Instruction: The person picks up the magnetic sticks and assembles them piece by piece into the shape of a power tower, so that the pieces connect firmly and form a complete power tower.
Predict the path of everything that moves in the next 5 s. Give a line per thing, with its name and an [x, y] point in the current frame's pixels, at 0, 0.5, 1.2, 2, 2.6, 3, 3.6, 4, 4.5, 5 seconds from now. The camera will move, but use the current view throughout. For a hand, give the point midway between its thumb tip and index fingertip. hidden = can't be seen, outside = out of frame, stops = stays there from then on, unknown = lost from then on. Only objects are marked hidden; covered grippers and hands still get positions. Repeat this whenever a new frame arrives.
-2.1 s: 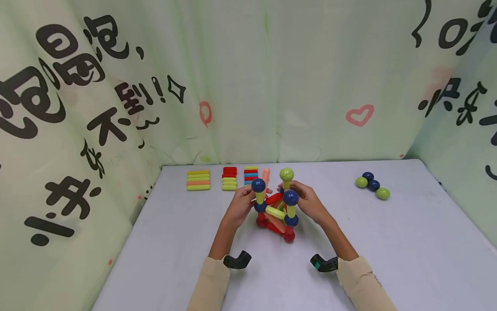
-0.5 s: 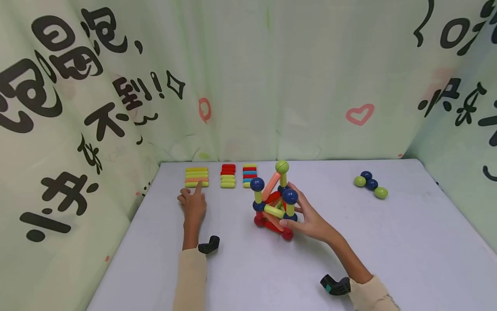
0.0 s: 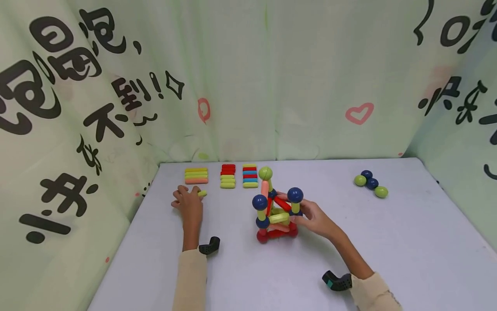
long pink magnetic stick: [265, 191] [267, 203] [271, 204] [271, 204] [271, 204] [271, 204] [271, 204] [271, 204] [272, 203] [274, 217]
long yellow-green magnetic stick: [196, 194] [231, 183] [249, 179] [267, 175] [275, 181] [279, 184] [280, 186] [280, 186] [280, 186] [262, 195]
long pink magnetic stick: [196, 181] [196, 181] [196, 181] [196, 181] [196, 181] [196, 181] [196, 181] [196, 181] [197, 183] [209, 189]
left hand: [208, 191] [238, 175] [254, 174] [267, 178] [277, 188] [278, 191] [261, 196] [211, 188] [206, 185] [219, 188]
right hand: [293, 206] [295, 197] [297, 194] [296, 191] [296, 190] [296, 190] [296, 191] [303, 196] [292, 204] [286, 210]

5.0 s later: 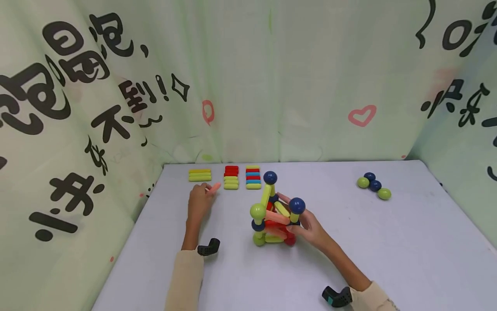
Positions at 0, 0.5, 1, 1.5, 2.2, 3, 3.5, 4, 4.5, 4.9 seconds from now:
long pink magnetic stick: [277, 218] [286, 218] [288, 213] [288, 213] [288, 213] [293, 218] stops
long yellow-green magnetic stick: [266, 196] [260, 214] [264, 213] [264, 213] [264, 213] [271, 203] stops
long pink magnetic stick: [213, 190] [260, 181] [268, 186] [276, 195] [277, 197] [288, 198] stops
short yellow-green magnetic stick: [231, 187] [231, 187] [231, 187] [231, 187] [231, 187] [231, 192] [260, 163] [279, 170] [290, 187] [288, 187]
left hand: [222, 190] [266, 180] [273, 183] [276, 198] [265, 204] [241, 193] [267, 164] [286, 170] [295, 185] [261, 172]
right hand: [290, 211] [291, 212] [299, 203] [297, 202] [296, 206] [300, 214] [300, 211] [313, 194] [312, 192] [298, 213]

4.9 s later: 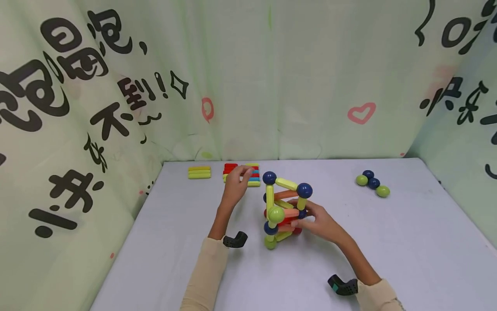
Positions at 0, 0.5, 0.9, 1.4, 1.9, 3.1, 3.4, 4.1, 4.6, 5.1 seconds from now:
magnetic stick-and-ball tower: [283, 214] [283, 214] [283, 213] [281, 208] [281, 207] [281, 206] [284, 200] stops
long pink magnetic stick: [291, 213] [291, 213] [291, 213] [284, 209] [283, 207] [282, 206] [286, 201] stops
long pink magnetic stick: [286, 194] [286, 194] [286, 194] [285, 191] [286, 191] [285, 191] [291, 187] [293, 184] hidden hidden
short yellow-green magnetic stick: [287, 184] [287, 184] [287, 184] [287, 181] [287, 181] [287, 180] [294, 176] stops
short yellow-green magnetic stick: [231, 180] [231, 180] [235, 188] [261, 176] [269, 184] [269, 184] [275, 177] [279, 174] stops
short yellow-green magnetic stick: [254, 184] [254, 184] [254, 184] hidden hidden [254, 185] [253, 189] [275, 171] [289, 187] [288, 186]
left hand: [260, 170] [240, 182] [244, 187] [268, 175] [270, 179] [260, 186] [260, 187] [283, 170] [294, 187] [279, 175]
right hand: [297, 210] [292, 225] [292, 224] [289, 219] [288, 220] [289, 218] [292, 213] [296, 205] [306, 191] [299, 200]

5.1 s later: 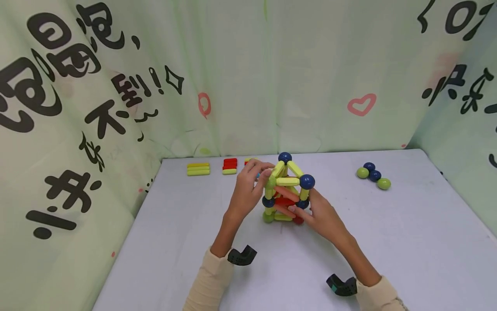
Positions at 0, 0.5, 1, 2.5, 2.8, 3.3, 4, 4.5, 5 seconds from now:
short yellow-green magnetic stick: [229, 172] [231, 172] [230, 176] [285, 144] stops
short light blue magnetic stick: [253, 175] [253, 175] [253, 175] [253, 175] [255, 175] [254, 179] [266, 163] [267, 169] [267, 169]
left hand: [279, 170] [242, 175] [238, 175] [274, 151] [262, 174] [261, 181] [273, 163] [275, 166] [258, 169]
right hand: [299, 195] [297, 209] stops

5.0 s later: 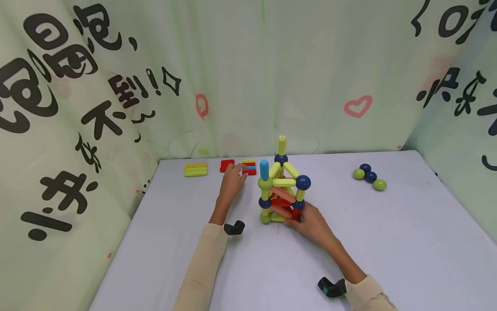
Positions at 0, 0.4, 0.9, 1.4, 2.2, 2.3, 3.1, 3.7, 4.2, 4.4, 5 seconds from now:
magnetic stick-and-ball tower: [283, 193] [282, 193] [281, 193] [276, 201] [269, 198] stops
long pink magnetic stick: [283, 194] [283, 194] [281, 196] [276, 197] [266, 199] [266, 199] [266, 199] [266, 199] [266, 199] [266, 199] [267, 205]
short yellow-green magnetic stick: [291, 170] [291, 170] [294, 173] [285, 179] hidden hidden hidden hidden hidden hidden [281, 182]
short yellow-green magnetic stick: [274, 170] [274, 170] [276, 170] [273, 171] [269, 172] [269, 172] [269, 172] [269, 172] [269, 172] [269, 172] [266, 178]
short yellow-green magnetic stick: [284, 182] [284, 182] [282, 183] [276, 184] [266, 186] [266, 186] [266, 186] [266, 186] [266, 186] [266, 186] [267, 193]
short yellow-green magnetic stick: [282, 145] [282, 145] [287, 147] [288, 154] [288, 155] [288, 155] [288, 155] [288, 155] [288, 155] [288, 155] [283, 157]
short light blue magnetic stick: [264, 170] [264, 170] [264, 168] [252, 163] [251, 164] [251, 164] [251, 164] [251, 164] [251, 164] [251, 164] [250, 173]
short red magnetic stick: [250, 172] [251, 175] [231, 166] [276, 178] [281, 184] [281, 184] [281, 184] [281, 184] [281, 184] [281, 184] [286, 188]
green magnetic ball: [380, 185] [380, 185] [380, 185] [380, 185] [380, 185] [380, 185] [368, 168] [298, 137] [293, 140] [293, 140] [286, 142]
green magnetic ball: [359, 174] [359, 174] [359, 174] [359, 174] [359, 174] [359, 174] [359, 174] [359, 174] [359, 174] [356, 175] [348, 179]
left hand: [255, 170] [257, 176] [244, 164] [282, 177] [249, 163] [243, 159] [266, 177] [267, 178] [270, 189] [274, 197] [275, 206]
right hand: [292, 208] [293, 210] [290, 210] [282, 213] [333, 191] [357, 180] [368, 164] [303, 138] [325, 142] [347, 153] [347, 179]

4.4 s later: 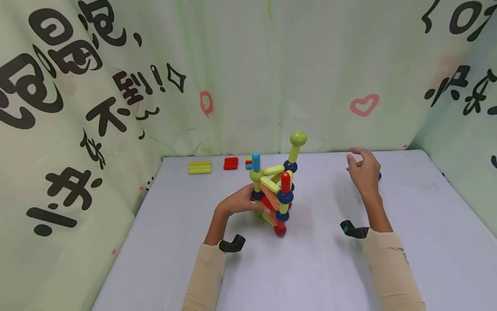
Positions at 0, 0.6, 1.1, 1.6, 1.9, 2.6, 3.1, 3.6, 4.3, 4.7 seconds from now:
magnetic stick-and-ball tower: [275, 195] [276, 198] [283, 200] [288, 198] [288, 199] [290, 200] [297, 200] [295, 196] [290, 193] [292, 192]
long pink magnetic stick: [270, 197] [272, 203] [283, 207] [288, 207] [288, 207] [290, 208] [302, 207] [305, 204] stops
short yellow-green magnetic stick: hidden [286, 181] [293, 182] [296, 180] [296, 181] [297, 180] [300, 179] [296, 171] [286, 166] [286, 166]
short yellow-green magnetic stick: [273, 170] [271, 176] [275, 179] [278, 181] [278, 180] [279, 182] [282, 182] stops
short yellow-green magnetic stick: [270, 184] [272, 191] [283, 194] [289, 195] [289, 195] [291, 195] [302, 194] [308, 183] [307, 181] [307, 179]
short yellow-green magnetic stick: [294, 154] [288, 156] [288, 156] [287, 155] [287, 155] [285, 156] [283, 159] [277, 157] [274, 154] [274, 153]
short light blue magnetic stick: [256, 162] [255, 171] [262, 178] [268, 182] [268, 182] [270, 185] [285, 191] [298, 186] stops
short red magnetic stick: [286, 183] [291, 187] [303, 184] [310, 183] [311, 182] [313, 182] [320, 176] [317, 161] [312, 158] [313, 156]
green magnetic ball: [298, 138] [291, 140] [289, 139] [289, 139] [289, 139] [287, 139] [283, 141] [275, 140] [272, 137] [272, 137]
green magnetic ball: [361, 174] [353, 179] [331, 165] [314, 165] [313, 166] [314, 166] [323, 159] [319, 146] [314, 141] [314, 141]
dark blue magnetic ball: [378, 176] [378, 176] [378, 176] [378, 176] [378, 176] [379, 176] [373, 181] [365, 150] [300, 167] [299, 166]
left hand: [278, 196] [280, 205] [287, 203] [293, 200] [284, 199] [288, 200] [293, 200] [295, 195] [290, 191] [250, 188]
right hand: [352, 152] [352, 178] [333, 163] [319, 165] [319, 162] [381, 167] [372, 177] [366, 148] [310, 165] [332, 153]

